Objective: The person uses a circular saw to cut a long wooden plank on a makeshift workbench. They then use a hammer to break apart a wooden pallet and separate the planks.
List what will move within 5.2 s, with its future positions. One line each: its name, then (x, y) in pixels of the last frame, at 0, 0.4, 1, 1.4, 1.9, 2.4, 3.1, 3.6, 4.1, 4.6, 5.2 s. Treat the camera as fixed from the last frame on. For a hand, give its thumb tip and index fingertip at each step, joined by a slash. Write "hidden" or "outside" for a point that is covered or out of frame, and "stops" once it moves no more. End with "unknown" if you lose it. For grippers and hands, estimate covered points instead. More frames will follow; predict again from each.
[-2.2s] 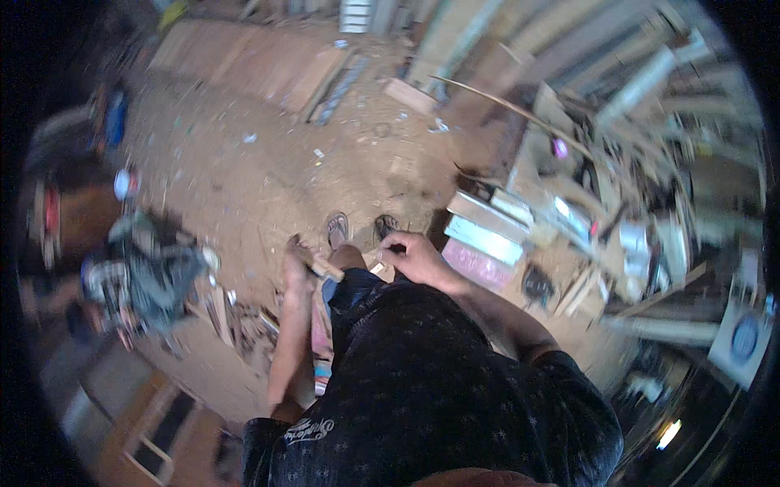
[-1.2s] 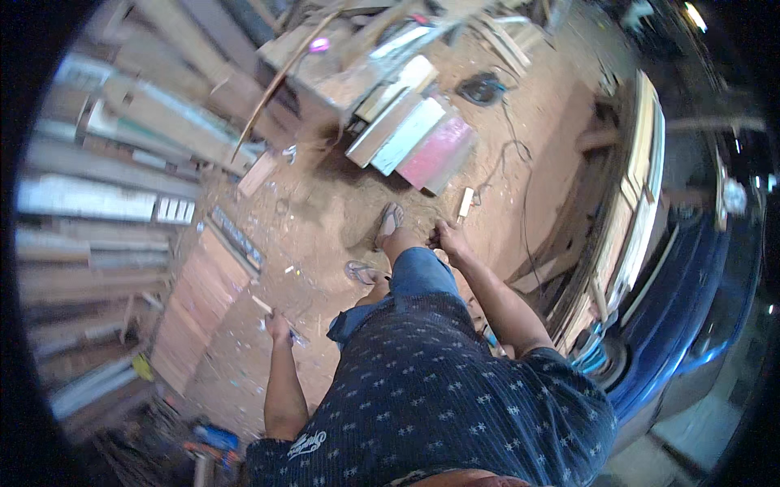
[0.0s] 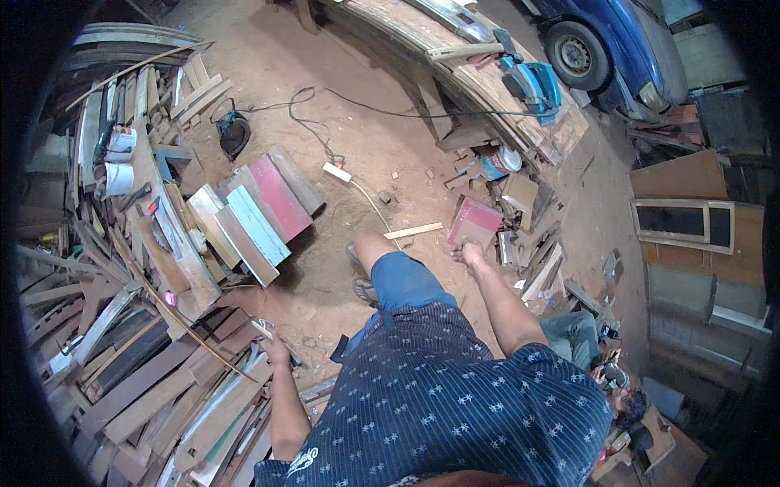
pale wooden wedge: (273, 340) (282, 310) (306, 244) (321, 360) (393, 422) (419, 445) (399, 479) (403, 472) (377, 473) (366, 452) (367, 417)
wooden wedge with gray side: (272, 343) (282, 314) (309, 248) (323, 363) (398, 420) (422, 447) (403, 479) (404, 474) (377, 474) (366, 453) (368, 418)
wooden-handled sledgehammer: (472, 51) (472, 51) (487, 53) (483, 155) (439, 286) (442, 321) (478, 409) (470, 419) (430, 403) (404, 390) (352, 394)
left hand: (274, 328)/(278, 335) (304, 353)/(301, 359) (310, 230)/(311, 236) (321, 358)/(325, 360) (387, 421)/(393, 420) (420, 443)/(424, 441) (394, 477)/(391, 478) (399, 471)/(397, 472) (376, 471)/(372, 471) (365, 449)/(363, 448) (371, 421)/(368, 419)
right hand: (464, 234)/(455, 242) (464, 92)/(455, 99) (480, 48)/(486, 55) (486, 126)/(476, 129) (406, 260)/(412, 265) (413, 310)/(417, 310) (462, 400)/(464, 401) (452, 412)/(453, 411) (416, 406)/(420, 404) (396, 394)/(402, 392) (354, 405)/(351, 394)

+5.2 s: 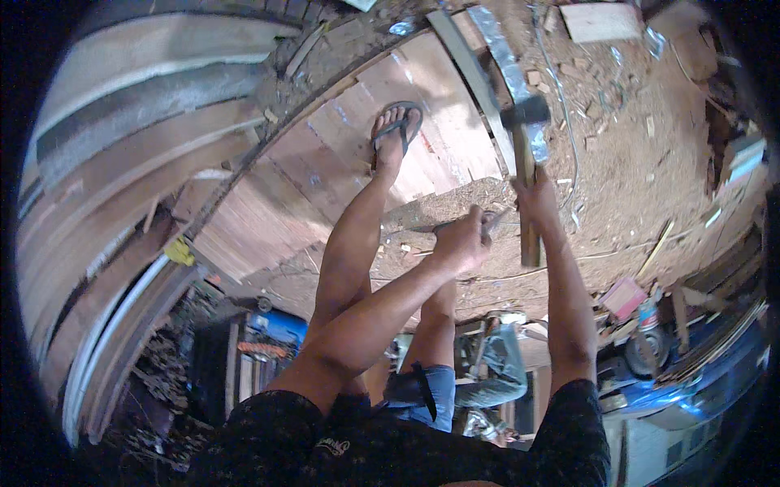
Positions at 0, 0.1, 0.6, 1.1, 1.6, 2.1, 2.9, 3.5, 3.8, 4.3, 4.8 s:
pale wooden wedge: (494, 223) (503, 227) (524, 213) (529, 218) (493, 203) (461, 191) (435, 160) (520, 138) (520, 180) (506, 188) (513, 186)
wooden wedge with gray side: (491, 226) (503, 233) (532, 226) (535, 232) (493, 213) (451, 196) (419, 154) (504, 136) (512, 121) (477, 112) (460, 106)
wooden-handled sledgehammer: (526, 168) (517, 123) (445, 48) (439, 51) (492, 100) (485, 158) (456, 189) (472, 210) stops
left hand: (485, 238)/(476, 218) (494, 242)/(488, 222) (518, 238)/(514, 221) (519, 244)/(515, 225) (486, 238)/(486, 216) (452, 209)/(442, 184) (447, 150)/(439, 141) (522, 128)/(520, 130) (506, 130)/(503, 123) (473, 116)/(475, 109) (464, 118)/(475, 112)
right hand: (512, 180)/(527, 168) (499, 132)/(515, 117) (450, 54)/(420, 32) (443, 59)/(438, 49) (486, 106)/(497, 89) (478, 158)/(494, 153) (458, 195)/(469, 195) (497, 162)/(498, 152) (504, 186)/(509, 178) (499, 199)/(506, 192) (515, 200)/(525, 195)

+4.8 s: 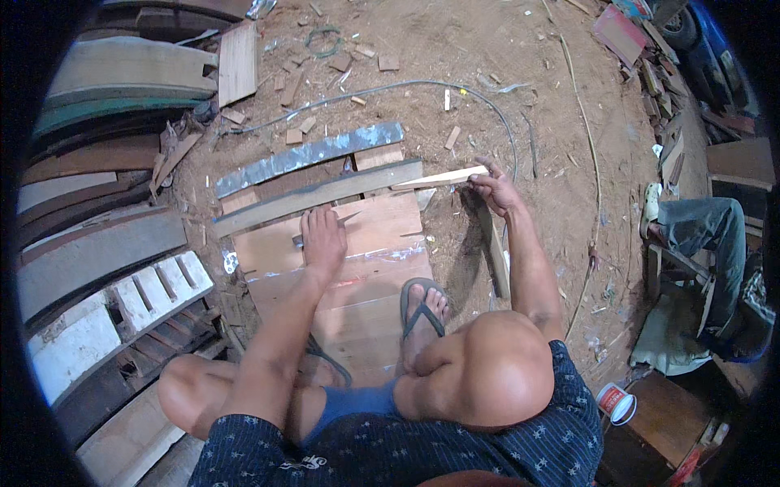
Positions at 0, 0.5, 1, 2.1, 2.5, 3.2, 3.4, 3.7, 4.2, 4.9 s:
pale wooden wedge: (444, 178) (446, 178) (427, 182) stops
wooden wedge with gray side: (323, 230) (322, 231) (322, 233) (319, 232) (320, 232) (266, 171) (187, 176) (191, 238) (213, 246) (232, 239)
wooden-handled sledgehammer: (491, 237) (491, 237) (491, 237) (491, 237) (491, 237) (483, 222) (488, 221) (493, 220) (499, 217) (502, 223)
left hand: (340, 227)/(333, 214) (341, 230)/(336, 214) (341, 231)/(337, 214) (339, 229)/(336, 215) (337, 231)/(333, 214) (273, 172)/(267, 171) (196, 165)/(197, 167) (191, 233)/(194, 231) (216, 254)/(216, 241) (241, 242)/(246, 226)
right hand: (472, 177)/(471, 162) (485, 171)/(484, 176) (465, 173)/(465, 177) (450, 180)/(454, 166) (451, 176)/(458, 170) (473, 224)/(491, 212) (480, 225)/(493, 210) (482, 224)/(492, 210) (487, 224)/(497, 206) (486, 223)/(499, 204)

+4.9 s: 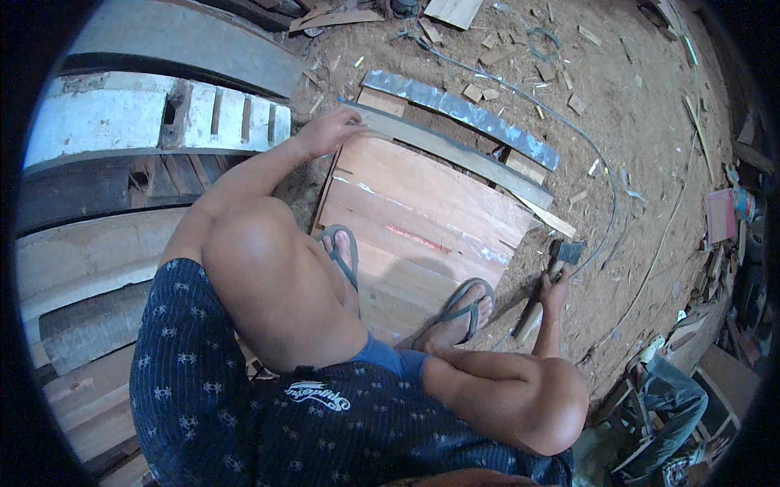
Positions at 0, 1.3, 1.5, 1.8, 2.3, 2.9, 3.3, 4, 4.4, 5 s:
wooden wedge with gray side: (345, 127) (322, 122) (329, 120) (337, 118) (336, 118) (318, 119) hidden hidden hidden hidden
wooden-handled sledgehammer: (550, 281) (550, 279) (554, 282) (556, 284) (555, 282) (565, 290) (576, 297) (592, 291) (583, 281) (622, 334)
left hand: (350, 136)/(368, 127) (335, 111)/(316, 95) (327, 116)/(311, 109) (335, 119)/(313, 104) (344, 118)/(316, 98) (334, 123)/(306, 97) (412, 157)/(428, 128) (480, 184)/(480, 167) (480, 183)/(479, 167) (435, 153)/(417, 137)
right hand: (545, 274)/(563, 267) (546, 273)/(563, 268) (546, 274)/(563, 267) (546, 274)/(563, 268) (546, 275)/(559, 268) (559, 267)/(561, 266) (573, 276)/(574, 275) (587, 276)/(591, 275) (574, 265)/(577, 262) (597, 312)/(600, 312)

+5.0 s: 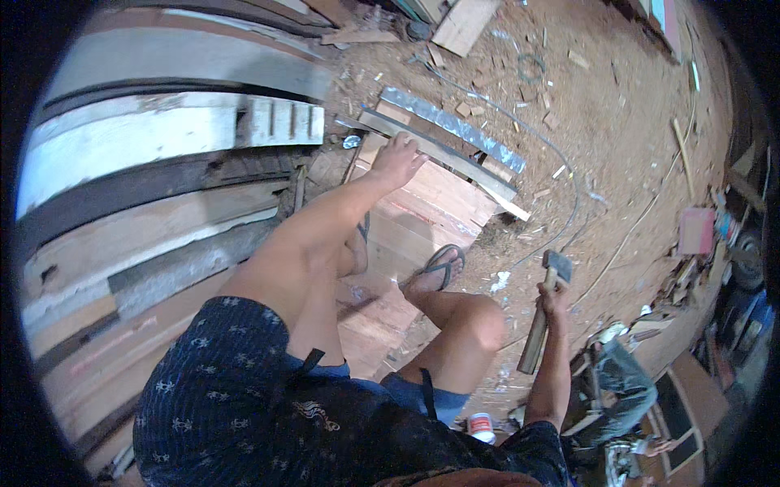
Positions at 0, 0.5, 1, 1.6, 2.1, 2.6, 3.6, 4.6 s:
wooden-handled sledgehammer: (547, 300) (577, 276) (533, 96) (638, 48) hidden hidden hidden (180, 37)
white slotted plank: (152, 134) (152, 134) (82, 106) (89, 108) (89, 122) (87, 260) (104, 246) (158, 213)
left hand: (424, 161)/(415, 147) (299, 242)/(290, 234) unknown
right hand: (540, 282)/(544, 283) (550, 273)/(560, 269) (471, 111)/(489, 105) (608, 49)/(620, 63) unknown

